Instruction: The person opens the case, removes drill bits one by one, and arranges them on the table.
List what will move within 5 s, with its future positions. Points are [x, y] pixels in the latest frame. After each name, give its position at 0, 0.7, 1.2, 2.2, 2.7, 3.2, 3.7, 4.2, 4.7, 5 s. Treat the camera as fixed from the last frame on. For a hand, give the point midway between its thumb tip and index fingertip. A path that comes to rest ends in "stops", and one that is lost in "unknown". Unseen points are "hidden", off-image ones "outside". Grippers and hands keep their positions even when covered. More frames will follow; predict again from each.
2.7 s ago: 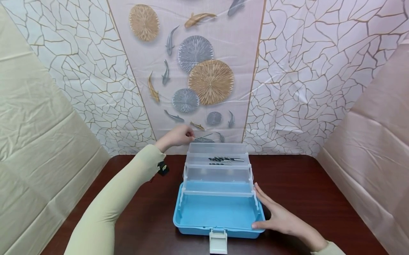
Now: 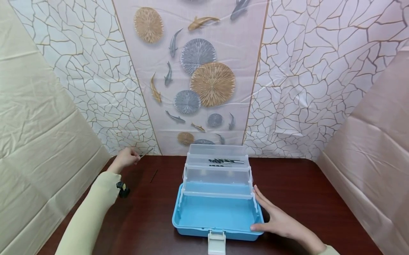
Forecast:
long gold drill bit: [146, 154] [147, 167] [147, 173] stops
left hand: [144, 158] [146, 170] [146, 175] [146, 180] stops

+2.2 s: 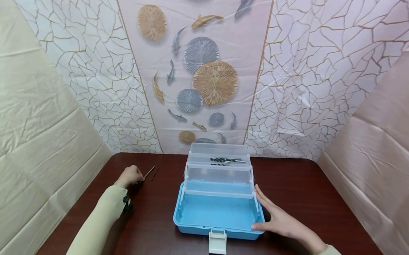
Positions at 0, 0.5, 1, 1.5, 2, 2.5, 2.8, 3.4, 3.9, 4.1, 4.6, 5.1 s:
left hand: [147, 179] [148, 179] [148, 179] [151, 178] [150, 178] [151, 178] [150, 178] [150, 179] [148, 169] [146, 163] [157, 155] [173, 143]

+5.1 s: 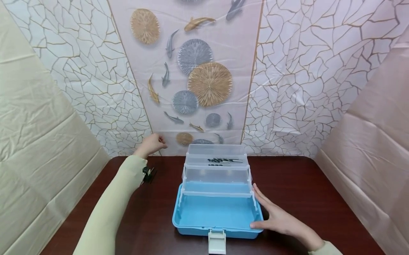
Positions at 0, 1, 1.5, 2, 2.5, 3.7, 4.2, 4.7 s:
left hand: [170, 145] [213, 138] [220, 153] [218, 160] unknown

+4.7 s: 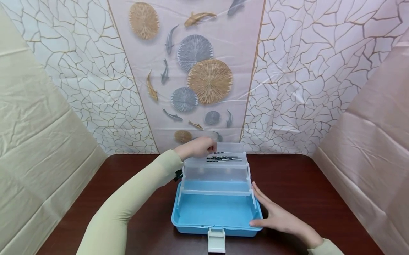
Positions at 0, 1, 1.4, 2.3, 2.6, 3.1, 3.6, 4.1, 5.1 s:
black and silver drill bit: [219, 152] [188, 131] [174, 124] [143, 134] [137, 139] [130, 150] [133, 161] [137, 167] [138, 172]
left hand: [218, 152] [187, 133] [171, 128] [145, 136] [138, 143] [132, 154] [133, 168] [137, 173] [138, 177]

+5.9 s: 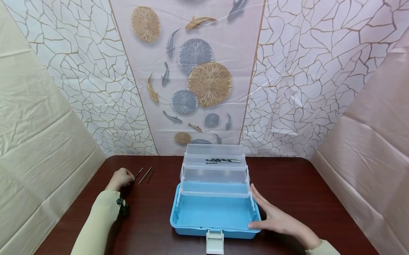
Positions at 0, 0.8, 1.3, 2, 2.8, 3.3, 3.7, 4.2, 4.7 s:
left hand: [138, 179] [138, 176] [143, 168] [173, 147] [213, 139] [221, 150] [219, 159] [217, 162] [217, 163]

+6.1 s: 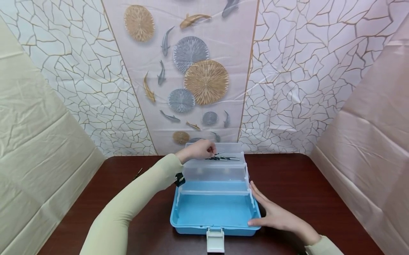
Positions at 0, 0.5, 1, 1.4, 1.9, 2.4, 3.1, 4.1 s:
short black and silver drill bit: [216, 154] [203, 139] [180, 123] [165, 121] [140, 134] [129, 146] [131, 160] [133, 171]
left hand: [218, 153] [205, 140] [184, 124] [167, 125] [144, 135] [134, 147] [133, 164] [134, 174]

